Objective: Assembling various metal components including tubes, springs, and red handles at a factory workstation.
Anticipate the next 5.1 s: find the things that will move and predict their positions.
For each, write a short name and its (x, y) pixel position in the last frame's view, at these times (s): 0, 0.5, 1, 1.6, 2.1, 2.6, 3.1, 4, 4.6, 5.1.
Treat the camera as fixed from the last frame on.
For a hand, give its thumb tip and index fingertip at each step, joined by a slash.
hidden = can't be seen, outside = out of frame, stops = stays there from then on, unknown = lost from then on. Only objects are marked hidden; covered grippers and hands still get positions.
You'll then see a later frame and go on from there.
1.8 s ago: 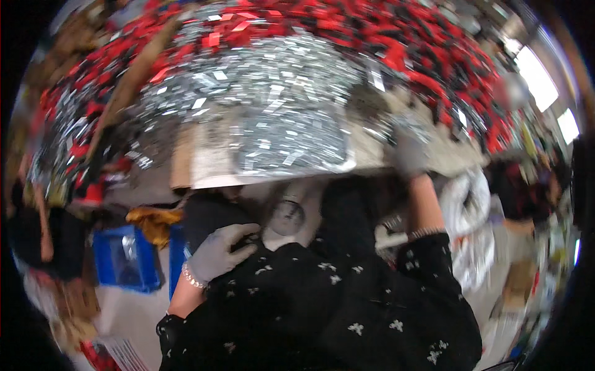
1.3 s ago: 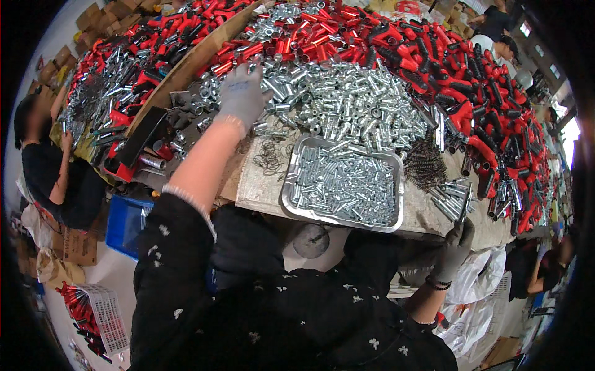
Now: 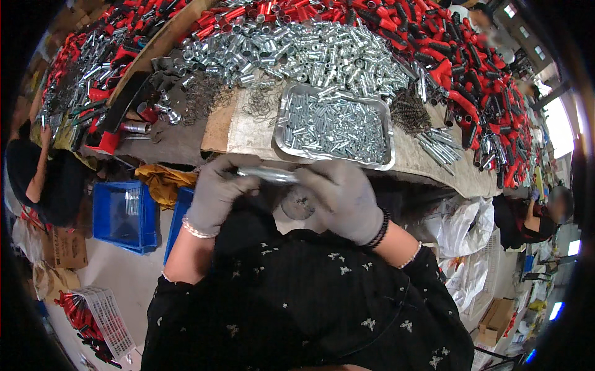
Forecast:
thin steel rod: (284, 176) (194, 137) (238, 165) (285, 194) (296, 195) (260, 209) (297, 205) hidden hidden hidden
silver inner metal sleeve: (256, 173) (176, 141) (240, 164) (307, 188) (315, 192) (280, 196) (317, 197) hidden hidden hidden
long chrome tube: hidden hidden hidden hidden hidden (406, 68) (369, 186) (291, 192) (288, 195) (283, 191)
left hand: (250, 174)/(251, 157) (217, 129)/(206, 113) (277, 223)/(276, 212) (283, 189)/(284, 187) (297, 201)/(294, 192) (267, 216)/(266, 203) (296, 205)/(295, 196) (290, 206)/(287, 186) (287, 206)/(285, 188) (283, 204)/(281, 187)
right hand: (311, 190)/(305, 170) (290, 175)/(295, 135) (358, 110)/(364, 101) (350, 201)/(345, 187) (372, 116)/(370, 105) (402, 53)/(410, 50) (396, 180)/(391, 173) (361, 110)/(360, 101) (342, 114)/(348, 103) (317, 116)/(326, 112)

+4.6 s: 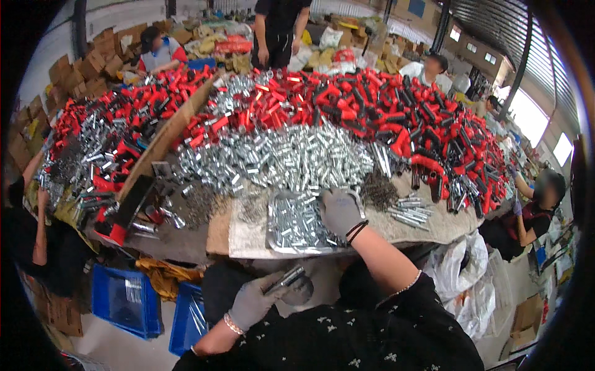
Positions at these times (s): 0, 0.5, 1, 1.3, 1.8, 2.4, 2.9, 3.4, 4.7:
long chrome tube: (284, 281) (279, 278) (277, 279) (278, 271) (279, 269) (274, 282) (290, 290) (298, 287) (300, 282)
left hand: (285, 290)/(281, 276) (282, 289)/(278, 275) (281, 289)/(275, 276) (278, 283)/(273, 267) (281, 277)/(275, 263) (281, 289)/(274, 279) (291, 305)/(286, 288) (297, 298)/(287, 291) (297, 293)/(290, 279)
right hand: (320, 207)/(323, 196) (299, 212)/(306, 207) (289, 233)/(287, 224) (307, 223)/(302, 215) (305, 265)/(304, 257) (296, 276)/(292, 263) (303, 295)/(306, 279) (307, 291)/(306, 277) (303, 288)/(302, 274)

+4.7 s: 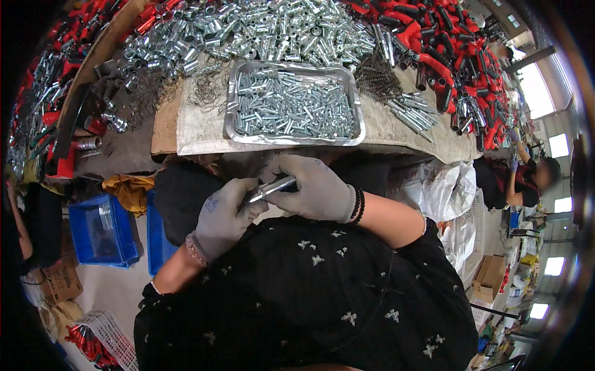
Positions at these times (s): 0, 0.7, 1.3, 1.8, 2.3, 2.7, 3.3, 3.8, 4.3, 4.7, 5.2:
long chrome tube: (270, 189) (229, 185) (147, 193) (142, 201) (129, 182) (142, 189) (213, 185) (253, 209) hidden hidden hidden
shiny red metal sleeve: hidden hidden hidden hidden hidden (184, 7) (255, 131) (288, 182) (295, 197) (295, 186) (280, 180)
left hand: (266, 206)/(256, 185) (226, 200)/(230, 189) (143, 206)/(156, 193) (139, 199)/(150, 200) (118, 189)/(142, 183) (128, 195)/(153, 187) (200, 202)/(213, 190) (250, 217)/(251, 206) (299, 210)/(296, 196) (300, 201)/(294, 188) (286, 195)/(280, 183)
right hand: (272, 199)/(271, 179) (338, 91)/(329, 89) outside outside (138, 28)/(140, 13) (182, 17)/(182, 11) (277, 127)/(251, 90) (299, 193)/(289, 154) (314, 200)/(308, 174) (372, 104)/(382, 95) (368, 95)/(371, 82)

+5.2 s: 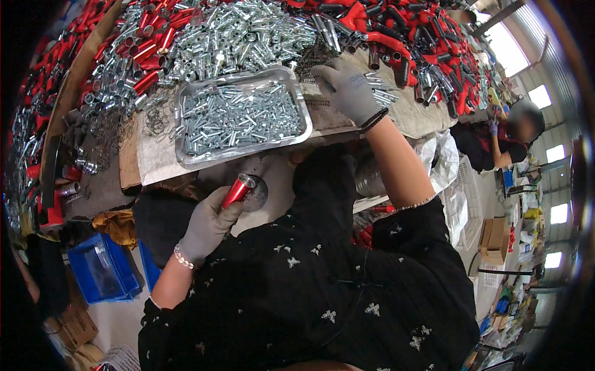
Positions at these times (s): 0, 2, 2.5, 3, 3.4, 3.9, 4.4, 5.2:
long chrome tube: hidden hidden (195, 233) (196, 241) (197, 247) hidden hidden hidden
shiny red metal sleeve: (238, 191) (225, 186) (209, 217) (210, 244) (214, 234) (230, 224) (233, 215) (230, 211)
dark coil spring: (319, 78) (240, 168) (228, 199) hidden hidden hidden hidden hidden
red pistol-grip handle: hidden hidden (266, 170) (247, 223) (256, 209) (271, 199) (263, 178) (267, 189)
left hand: (244, 205)/(241, 193) (230, 199)/(225, 186) (217, 227)/(205, 210) (214, 253)/(217, 245) (223, 254)/(216, 235) (233, 242)/(228, 211) (236, 237)/(227, 215) (231, 230)/(221, 210)
right hand: (315, 87)/(316, 73) (414, 71)/(422, 72) (266, 182)/(262, 166) (254, 212)/(233, 206) (263, 227)/(247, 205) (282, 208)/(264, 189) (279, 193)/(272, 146) (281, 212)/(261, 194)

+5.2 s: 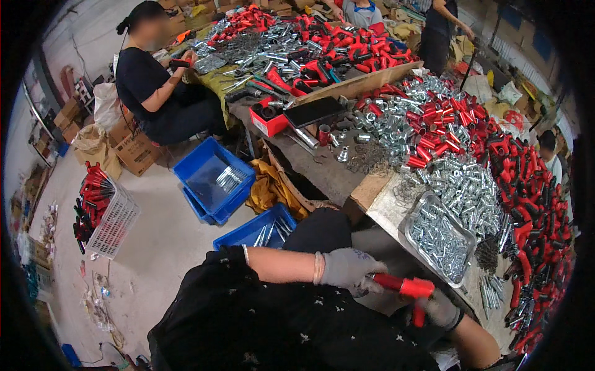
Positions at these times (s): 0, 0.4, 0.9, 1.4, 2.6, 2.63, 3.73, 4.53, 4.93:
long chrome tube: hidden (367, 276) (363, 272) (356, 267) (335, 230) (334, 230) (331, 227) (334, 236) (337, 229)
shiny red metal sleeve: (388, 282) (383, 282) (362, 284) (325, 226) (299, 218) (298, 218) (293, 222) (297, 226) (302, 219)
red pistol-grip handle: (419, 292) (411, 296) (384, 295) (294, 177) (274, 199) (273, 199) (266, 206) (271, 207) (276, 199)
short silver metal cap: hidden hidden hidden hidden (415, 165) (414, 163) hidden hidden (448, 195)
left hand: (375, 291)/(379, 275) (359, 290)/(374, 275) (352, 292)/(365, 281) (351, 263)/(363, 253) (317, 217)/(331, 219) (317, 216)/(330, 218) (312, 214)/(326, 218) (319, 223)/(333, 226) (322, 216)/(335, 220)
right hand: (411, 310)/(414, 291) (402, 305)/(402, 295) (388, 307)/(402, 283) (454, 218)/(452, 210) (419, 154)/(410, 157) (417, 151)/(408, 155) (430, 178)/(435, 174) (394, 183)/(402, 178) (444, 181)/(437, 165)

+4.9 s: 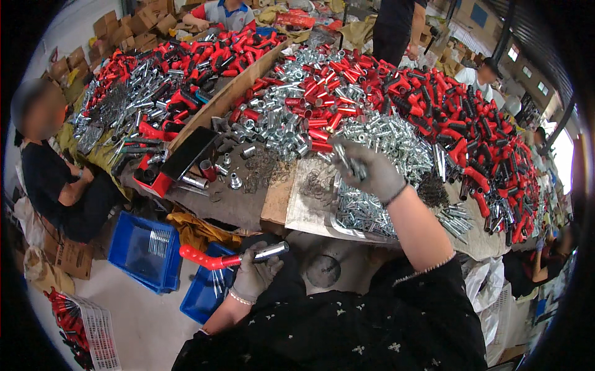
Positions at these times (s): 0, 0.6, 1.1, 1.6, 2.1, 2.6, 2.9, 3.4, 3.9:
long chrome tube: (268, 252) (297, 269) (309, 276) (307, 271) (295, 280) (296, 283) (302, 284) (298, 281) (296, 279)
shiny red metal sleeve: (232, 262) (254, 272) (270, 281) (263, 274) (260, 280) (258, 285) (263, 283) (258, 281) (258, 279)
red pistol-grip handle: (198, 257) (208, 265) (221, 282) (221, 268) (220, 269) (213, 275) (223, 271) (220, 270) (221, 266)
short silver metal cap: (359, 171) (323, 267) (333, 273) (331, 268) (326, 283) (328, 280) (334, 284) (330, 282) (330, 280)
silver metal nozzle piece: (341, 153) (342, 269) (347, 272) (347, 265) (339, 284) (341, 280) stops
left hand: (246, 250)/(262, 244) (287, 270)/(298, 257) (307, 281)/(314, 269) (297, 269)/(306, 257) (314, 286)/(320, 275) (315, 287)/(321, 281) (312, 288)/(319, 277) (308, 284)/(316, 275) (308, 282)/(313, 272)
right hand: (348, 161)/(334, 146) (337, 276)/(332, 266) (349, 262)/(344, 258) (357, 248)/(351, 242) (332, 284)/(331, 270) (344, 277)/(338, 273) (342, 284)/(339, 271) (340, 286)/(342, 267) (343, 278)/(348, 255)

